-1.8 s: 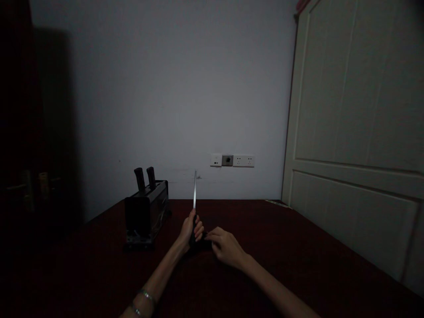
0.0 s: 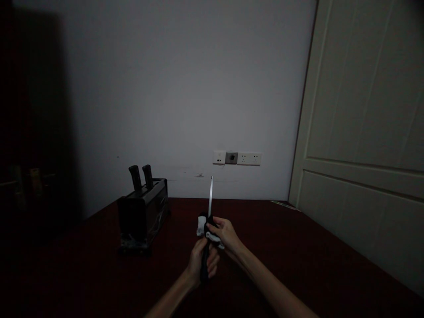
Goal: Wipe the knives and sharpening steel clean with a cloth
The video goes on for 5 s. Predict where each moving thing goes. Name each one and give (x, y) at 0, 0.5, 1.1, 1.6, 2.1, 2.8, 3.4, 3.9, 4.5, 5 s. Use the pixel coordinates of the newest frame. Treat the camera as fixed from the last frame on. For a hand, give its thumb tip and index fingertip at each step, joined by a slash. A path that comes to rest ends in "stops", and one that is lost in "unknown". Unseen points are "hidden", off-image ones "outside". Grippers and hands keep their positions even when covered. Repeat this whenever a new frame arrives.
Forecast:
sharpening steel with black handle: (209, 221) (208, 225) (217, 227) (220, 229) (218, 231) (216, 222) (222, 225) (215, 224) (213, 227) (221, 229)
black and white cloth: (209, 229) (209, 207) (222, 178) (235, 194) (220, 239) (215, 220) (228, 179) (225, 200) (218, 231) (226, 199)
left hand: (207, 235)/(209, 252) (209, 232)/(212, 248) (216, 237)/(219, 255) (218, 240)/(219, 260) (215, 240)/(218, 262) (217, 238)/(219, 257) (221, 234)/(223, 253) (213, 230)/(218, 249) (213, 232)/(215, 253) (221, 240)/(223, 259)
right hand: (206, 224)/(204, 221) (205, 201)/(206, 202) (220, 170)/(223, 172) (235, 189)/(234, 191) (217, 239)/(213, 229) (211, 217)/(213, 210) (225, 172)/(226, 173) unknown

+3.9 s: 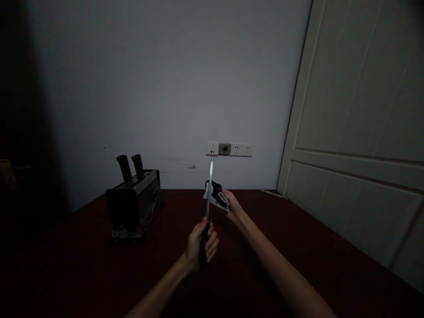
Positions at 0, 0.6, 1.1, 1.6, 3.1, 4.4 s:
sharpening steel with black handle: (207, 211) (206, 214) (213, 216) (213, 212) (209, 208) (197, 196)
black and white cloth: (217, 189) (211, 217) (218, 187) (221, 168) (215, 161) (209, 237)
left hand: (206, 217)/(210, 234) (206, 219)/(208, 238) (214, 225)/(216, 243) (213, 221)/(214, 239) (208, 217)/(211, 233) (198, 201)/(202, 213)

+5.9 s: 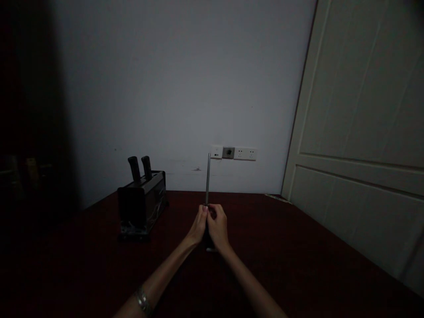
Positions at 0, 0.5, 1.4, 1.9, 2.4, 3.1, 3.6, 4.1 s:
sharpening steel with black handle: (207, 198) (210, 197) (215, 199) (216, 200) (212, 201) (213, 206) (213, 206) (205, 209)
black and white cloth: (210, 243) (210, 243) (213, 241) (206, 225) (210, 216) (215, 204) (211, 185) (197, 165)
left hand: (206, 208)/(210, 211) (202, 208)/(210, 212) (212, 232)/(204, 234) (211, 214)/(207, 218) unknown
right hand: (207, 209)/(206, 208) (213, 206)/(210, 206) (217, 204)/(213, 214) (219, 205)/(213, 211) (216, 207)/(210, 216) (215, 208)/(213, 220) (215, 208)/(210, 220) (209, 212)/(204, 224)

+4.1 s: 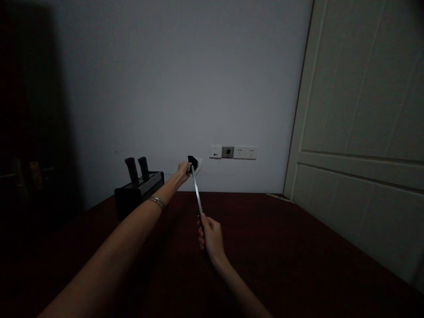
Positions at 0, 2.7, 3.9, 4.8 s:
sharpening steel with black handle: (200, 209) (208, 206) (212, 209) (187, 218)
black and white cloth: (194, 165) (195, 190) (211, 208) hidden
left hand: (194, 159)/(195, 160) (195, 187)/(193, 188) (215, 200)/(214, 205) unknown
right hand: (204, 213)/(200, 224) (212, 211)/(206, 221) (214, 211)/(209, 223) (191, 229)/(188, 240)

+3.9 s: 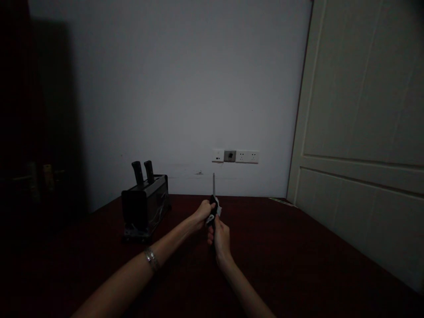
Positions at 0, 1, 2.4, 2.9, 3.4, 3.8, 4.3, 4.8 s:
sharpening steel with black handle: (215, 211) (190, 220) (209, 192) (208, 192) (206, 192) (205, 193) (203, 193) (207, 190)
black and white cloth: (213, 210) hidden (203, 212) (200, 210) (197, 209) (199, 210) (197, 206) (195, 202)
right hand: (216, 213)/(211, 225) (194, 230)/(191, 241) (211, 209)/(209, 208) (211, 209)/(212, 212) (211, 209)/(209, 214) (211, 208)/(211, 215) (209, 210)/(208, 216) (210, 207)/(212, 211)

